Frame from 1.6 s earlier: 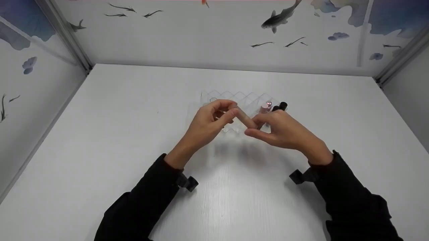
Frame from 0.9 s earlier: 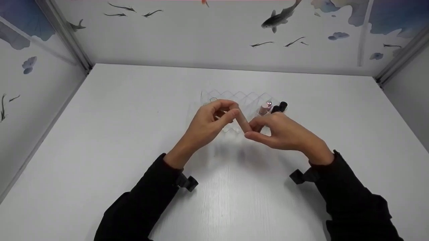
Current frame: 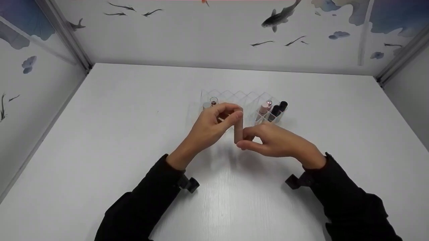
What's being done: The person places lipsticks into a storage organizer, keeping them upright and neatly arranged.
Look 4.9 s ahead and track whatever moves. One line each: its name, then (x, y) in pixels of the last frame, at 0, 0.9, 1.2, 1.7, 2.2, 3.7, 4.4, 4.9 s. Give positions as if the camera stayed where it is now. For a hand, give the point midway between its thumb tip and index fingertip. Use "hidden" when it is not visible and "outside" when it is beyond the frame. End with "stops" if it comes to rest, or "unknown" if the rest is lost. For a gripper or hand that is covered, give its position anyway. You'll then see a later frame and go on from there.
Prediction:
beige lipstick tube: (239, 127) (237, 127) (237, 127) (236, 127) (236, 127) (236, 126) (232, 117) (223, 101)
left hand: (245, 114) (244, 114) (244, 114) (244, 114) (243, 114) (242, 114) (237, 106) (228, 93)
right hand: (243, 147) (243, 148) (242, 146) (251, 121) (265, 106) (272, 111) stops

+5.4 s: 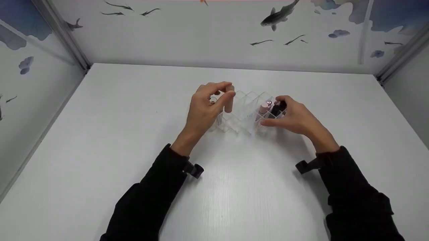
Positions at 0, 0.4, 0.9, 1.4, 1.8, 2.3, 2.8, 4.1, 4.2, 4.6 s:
beige lipstick tube: (229, 99) (228, 105) (228, 111) (226, 117) stops
left hand: (235, 91) (237, 98) (234, 108) (233, 115) (233, 117) (233, 117) (233, 116) (218, 96) (215, 98) (212, 107)

